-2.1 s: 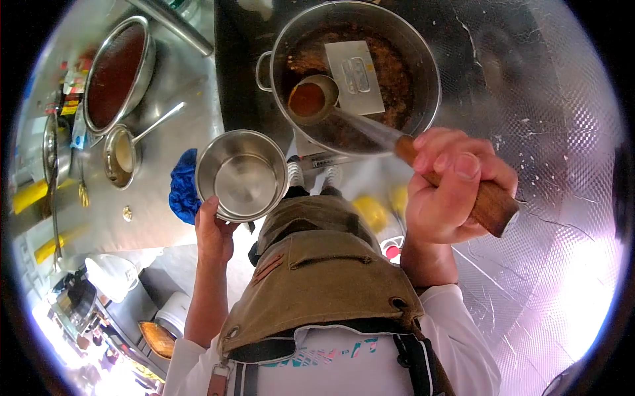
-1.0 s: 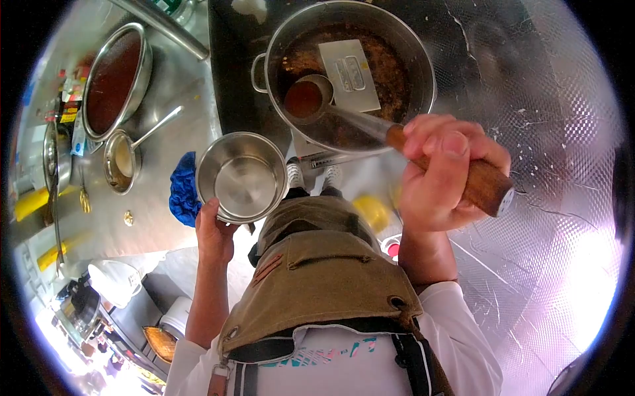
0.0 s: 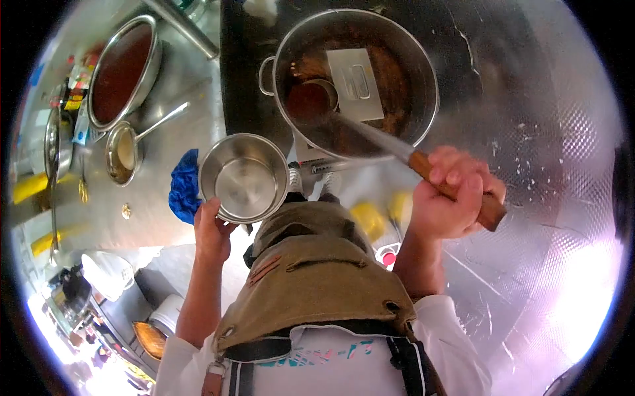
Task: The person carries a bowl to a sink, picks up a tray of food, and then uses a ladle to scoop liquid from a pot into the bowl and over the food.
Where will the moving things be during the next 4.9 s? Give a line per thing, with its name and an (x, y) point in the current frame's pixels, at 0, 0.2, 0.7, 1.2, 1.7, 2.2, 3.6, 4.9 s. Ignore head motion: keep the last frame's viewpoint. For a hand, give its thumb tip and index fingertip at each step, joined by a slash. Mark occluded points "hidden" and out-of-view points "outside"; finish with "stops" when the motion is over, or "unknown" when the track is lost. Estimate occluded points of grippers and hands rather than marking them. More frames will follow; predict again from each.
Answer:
small stainless steel bowl: (244, 178) (245, 178) (272, 153) (317, 101) (233, 153) (157, 308) outside (147, 393)
long steel ladle with wooden handle: (382, 142) (391, 149) (447, 150) (530, 171) (517, 198) (158, 343) outside outside
left hand: (216, 203)/(222, 194) (218, 202)/(223, 193) (245, 169)/(248, 169) (281, 88)/(285, 111) (205, 159)/(230, 150) (150, 324)/(161, 303) outside (150, 395)/(151, 393)
right hand: (476, 183)/(478, 184) (498, 200)/(496, 201) (564, 238)/(554, 241) unknown

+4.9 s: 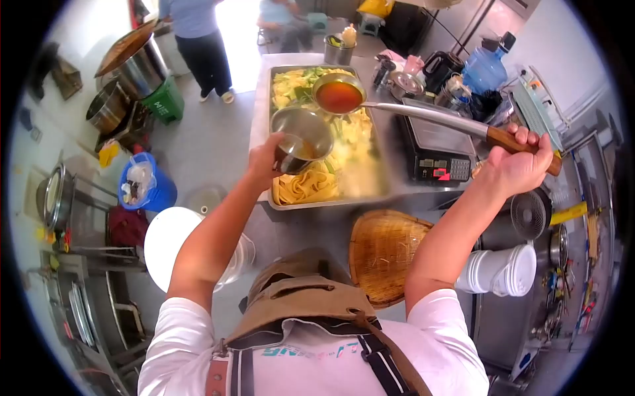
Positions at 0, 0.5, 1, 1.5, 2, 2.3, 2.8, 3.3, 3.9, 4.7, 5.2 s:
small stainless steel bowl: (301, 137) (258, 138) (253, 146) (253, 150) (248, 150) (245, 150) (239, 151) (246, 150) (247, 151) (233, 151) (234, 147)
long steel ladle with wooden handle: (437, 118) (406, 108) (396, 128) (393, 125) (388, 105) (381, 90) (380, 86) (391, 111) (387, 104) (364, 49) (367, 41)
left hand: (281, 141)/(282, 150) (231, 142)/(241, 147) (227, 151)/(241, 156) (227, 157)/(240, 161) unknown
right hand: (546, 136)/(538, 146) (504, 112)/(495, 119) (496, 126)/(487, 135) (492, 125)/(484, 131) (482, 102)/(474, 107) (469, 80)/(463, 89) (469, 75)/(463, 83) (493, 105)/(485, 113) (483, 98)/(475, 101) (421, 30)/(419, 35) (410, 21)/(410, 26)

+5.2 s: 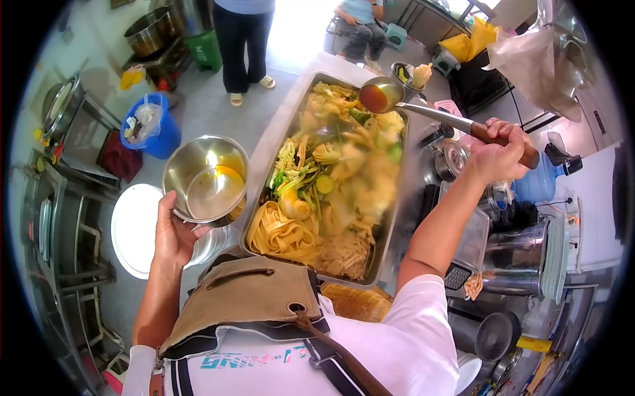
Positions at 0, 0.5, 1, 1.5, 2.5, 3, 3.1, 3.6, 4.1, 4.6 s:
small stainless steel bowl: (205, 180) (215, 186) (229, 199) (227, 199) (248, 182) (259, 209) (262, 213) (337, 281) outside outside
long steel ladle with wooden handle: (443, 118) (460, 193) (439, 292) (448, 260) (465, 166) (385, 302) (415, 291) (426, 392) hidden hidden
left hand: (169, 190)/(193, 189) (176, 195)/(199, 192) (189, 203)/(211, 200) (189, 201)/(212, 201) (211, 186)/(231, 185) (223, 204)/(238, 206) (233, 208)/(243, 210) (322, 272)/(316, 272) outside outside
right hand: (516, 128)/(512, 135) (549, 250)/(545, 250) (512, 383)/(505, 381) (517, 338)/(512, 335) (510, 214)/(517, 211) outside (499, 383)/(491, 384) unknown

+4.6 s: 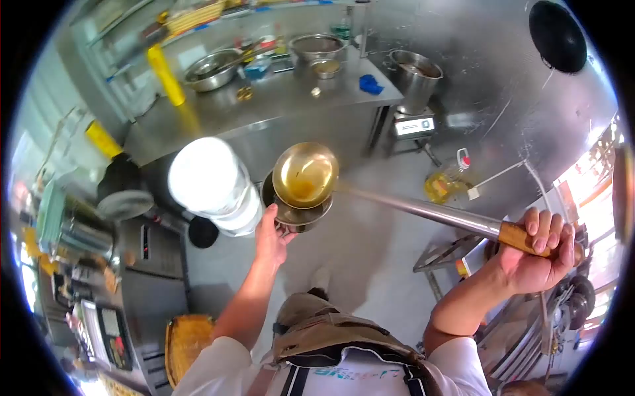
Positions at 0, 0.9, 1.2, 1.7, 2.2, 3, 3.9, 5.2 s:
small stainless steel bowl: (296, 210) (421, 59) (422, 54) (402, 56) (402, 57) (402, 57) (413, 54) (474, 103)
long steel ladle with wooden handle: (422, 209) (467, 59) (461, 47) (442, 40) (433, 37) (429, 36) (444, 36) (473, 52)
left hand: (273, 205)/(282, 211) (415, 57)/(417, 64) (416, 54)/(417, 59) (400, 54)/(396, 59) (401, 53)/(398, 61) (401, 53)/(398, 60) (412, 51)/(409, 59) (482, 104)/(469, 114)
right hand: (572, 240)/(565, 240) (512, 59)/(510, 62) (496, 40)/(495, 43) (461, 35)/(462, 35) (441, 35)/(442, 34) (433, 35)/(436, 34) (467, 29)/(467, 30) (500, 24)/(499, 28)

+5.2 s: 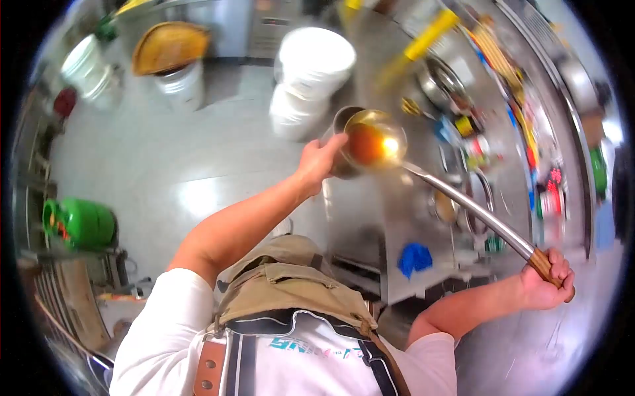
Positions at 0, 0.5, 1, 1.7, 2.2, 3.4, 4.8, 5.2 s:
small stainless steel bowl: (349, 142) hidden hidden hidden outside outside outside outside
long steel ladle with wooden handle: (464, 200) hidden hidden hidden hidden hidden outside outside

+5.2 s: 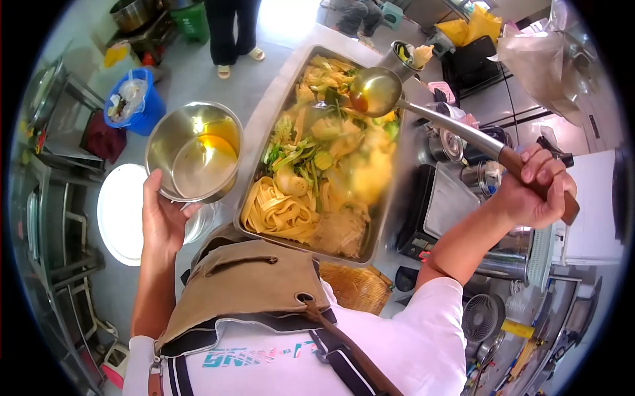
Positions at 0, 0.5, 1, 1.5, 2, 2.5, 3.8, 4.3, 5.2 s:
small stainless steel bowl: (195, 152) (201, 160) (224, 170) (212, 166) (206, 162) (190, 171) (347, 360) outside outside
long steel ladle with wooden handle: (458, 130) (449, 227) (420, 324) (390, 347) (396, 330) (329, 337) outside outside outside
left hand: (155, 170)/(176, 161) (159, 172)/(181, 166) (180, 172)/(206, 169) (170, 168)/(198, 166) (165, 163)/(192, 162) (151, 178)/(176, 172) (336, 362)/(337, 353) outside outside
right hand: (561, 186)/(553, 186) (544, 323)/(537, 321) outside outside outside outside unknown

